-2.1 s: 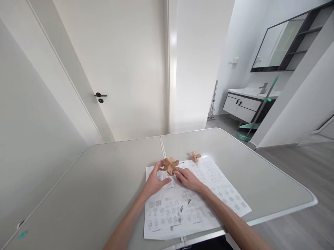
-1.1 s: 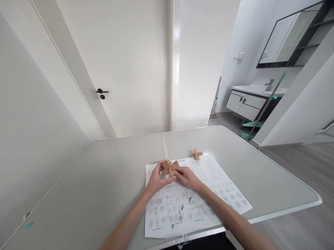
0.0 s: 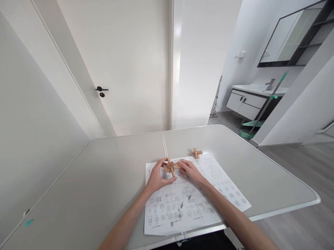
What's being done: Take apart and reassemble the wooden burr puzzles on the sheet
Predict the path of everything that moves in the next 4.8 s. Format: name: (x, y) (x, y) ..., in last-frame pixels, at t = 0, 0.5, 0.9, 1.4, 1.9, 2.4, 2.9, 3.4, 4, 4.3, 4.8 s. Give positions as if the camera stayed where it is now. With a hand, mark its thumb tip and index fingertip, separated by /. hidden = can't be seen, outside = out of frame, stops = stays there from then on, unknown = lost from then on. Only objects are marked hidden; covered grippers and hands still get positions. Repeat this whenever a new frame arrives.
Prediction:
brown notched wooden slat: (169, 167) (169, 168) (169, 171) (156, 165) (156, 163) (148, 169) stops
brown slotted wooden slat: (172, 169) (171, 162) (173, 158) (174, 158) (172, 160) (170, 164) (169, 169) stops
brown notched wooden slat: (175, 167) (175, 163) (176, 159) (176, 158) (175, 160) (173, 164) (171, 168) stops
left hand: (175, 178)/(170, 159) (174, 173)/(174, 166) (171, 169)/(172, 168) (158, 160)/(158, 161) (156, 161)/(154, 165) (160, 162)/(162, 157) (175, 181)/(170, 160) stops

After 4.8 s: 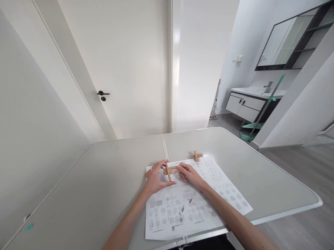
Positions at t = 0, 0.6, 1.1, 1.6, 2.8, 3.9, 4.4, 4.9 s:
light wooden burr puzzle: (197, 156) (197, 156) (197, 156) (197, 156) (197, 156) (197, 156) (198, 155) (185, 158)
brown slotted wooden slat: (169, 172) (170, 172) (168, 171) (165, 170) (159, 176) (155, 170) stops
brown notched wooden slat: (172, 170) (172, 172) (172, 170) (172, 168) (174, 165) (158, 176) (161, 173) (161, 173)
left hand: (175, 183)/(169, 161) (177, 185)/(171, 162) (174, 182)/(169, 161) (170, 180)/(167, 159) (161, 182)/(167, 168) (152, 166)/(155, 164) (154, 163)/(157, 163) (164, 166)/(165, 165)
right hand: (178, 166)/(182, 173) (176, 167)/(182, 175) (178, 165)/(182, 173) (178, 164)/(184, 172) (180, 162)/(184, 169) (162, 169)/(164, 170) (189, 159)/(189, 157) (187, 159)/(187, 161)

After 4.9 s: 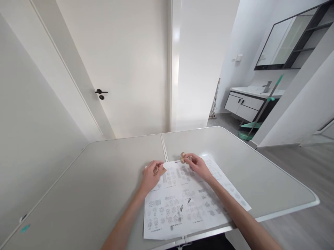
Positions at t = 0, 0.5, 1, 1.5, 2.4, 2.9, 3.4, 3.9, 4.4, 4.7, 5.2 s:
light wooden burr puzzle: (184, 158) (168, 170) (171, 174) (172, 172) (170, 166) (170, 172) stops
left hand: (163, 166)/(164, 165) (173, 177)/(170, 161) (174, 183)/(174, 165) (177, 180)/(173, 163) (162, 162)/(165, 163) (164, 163)/(171, 165) (167, 166)/(172, 166) (167, 165)/(170, 172) (166, 165)/(172, 169) stops
right hand: (186, 158)/(186, 161) (175, 170)/(172, 169) (175, 180)/(174, 183) (174, 176)/(175, 175) (172, 173)/(174, 162) (171, 178)/(174, 164) (173, 171)/(173, 175) (173, 172)/(175, 173) (174, 171)/(177, 176) stops

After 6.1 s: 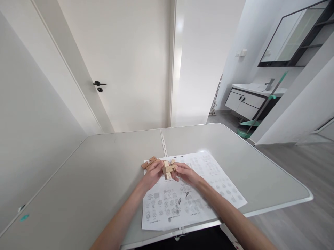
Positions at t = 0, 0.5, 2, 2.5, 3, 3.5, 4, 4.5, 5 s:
brown notched wooden slat: (146, 165) (146, 165) (146, 165) (148, 161) stops
left hand: (164, 161)/(168, 169) (164, 160)/(167, 170) (170, 164)/(171, 161) (151, 156)/(154, 156) (147, 156)/(151, 154) (144, 156)/(148, 155) (142, 156)/(142, 157) (147, 161)/(143, 165) (146, 161)/(141, 167)
right hand: (175, 168)/(174, 175) (175, 167)/(173, 175) (176, 159)/(175, 160) (174, 161)/(172, 162) (170, 166)/(169, 164) (173, 165)/(171, 163) (174, 163)/(173, 164) stops

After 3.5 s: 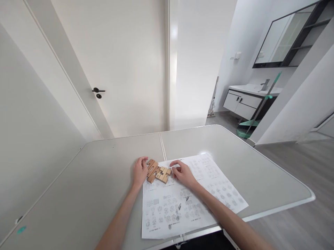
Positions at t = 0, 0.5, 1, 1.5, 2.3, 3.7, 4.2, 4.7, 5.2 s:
left hand: (144, 161)/(148, 159) (142, 161)/(142, 162) (147, 166)/(143, 170) (147, 166)/(142, 172) (145, 165)/(143, 168) (155, 172)/(149, 169) (152, 173)/(146, 171) (151, 171)/(146, 173) (147, 171)/(144, 173)
right hand: (174, 169)/(171, 167) (175, 167)/(173, 168) (176, 166)/(174, 167) (175, 166)/(174, 167) (175, 167)/(173, 168) (174, 168)/(172, 169) (174, 168)/(172, 168) (171, 178)/(163, 170) (168, 175)/(156, 175)

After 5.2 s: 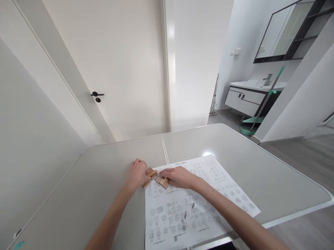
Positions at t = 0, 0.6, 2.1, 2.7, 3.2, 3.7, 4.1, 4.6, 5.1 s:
light wooden burr puzzle: (163, 181) (155, 182) (153, 175) stops
brown notched wooden slat: (149, 171) (142, 170) (182, 175) (169, 172) (177, 174) stops
brown slotted wooden slat: (152, 174) (144, 172) (185, 179) (171, 176) (179, 175) (175, 165) (169, 167) stops
brown notched wooden slat: (148, 181) (141, 181) (185, 183) (182, 182) (179, 182) (179, 182) (180, 180) (180, 182) (181, 183)
left hand: (149, 176)/(146, 178) (139, 176)/(139, 178) (180, 183)/(179, 184) (165, 180)/(166, 181) (175, 179)/(175, 179) (176, 165)/(175, 174) (169, 168)/(170, 177) unknown
right hand: (171, 180)/(159, 180) (161, 180)/(152, 181) (187, 165)/(185, 166) (187, 166)/(186, 167) (186, 166)/(184, 167) (184, 165)/(184, 167) (181, 181)/(181, 172) (181, 186)/(183, 175) (181, 190)/(184, 182)

